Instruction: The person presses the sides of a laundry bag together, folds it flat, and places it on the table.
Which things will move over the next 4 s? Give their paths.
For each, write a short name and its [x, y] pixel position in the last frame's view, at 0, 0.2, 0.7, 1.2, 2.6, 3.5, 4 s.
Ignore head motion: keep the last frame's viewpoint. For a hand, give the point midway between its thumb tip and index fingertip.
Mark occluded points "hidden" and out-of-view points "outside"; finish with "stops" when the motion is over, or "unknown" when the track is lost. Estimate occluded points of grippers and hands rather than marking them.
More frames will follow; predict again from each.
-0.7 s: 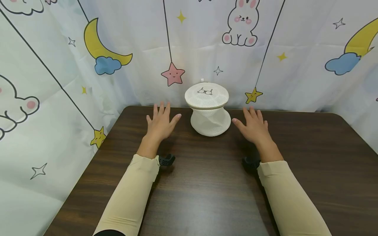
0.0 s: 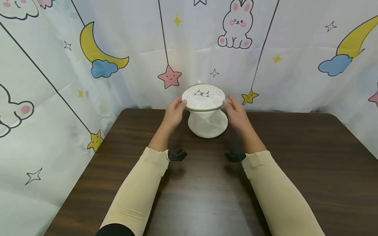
white mesh laundry bag: [206, 111] [207, 111] [214, 122] [216, 124] [216, 134] stops
left hand: [184, 97] [187, 96] [193, 101] [204, 107] [203, 130] [217, 123] [218, 131]
right hand: [228, 96] [228, 96] [237, 102] [235, 107] [231, 133] [224, 120] [219, 128]

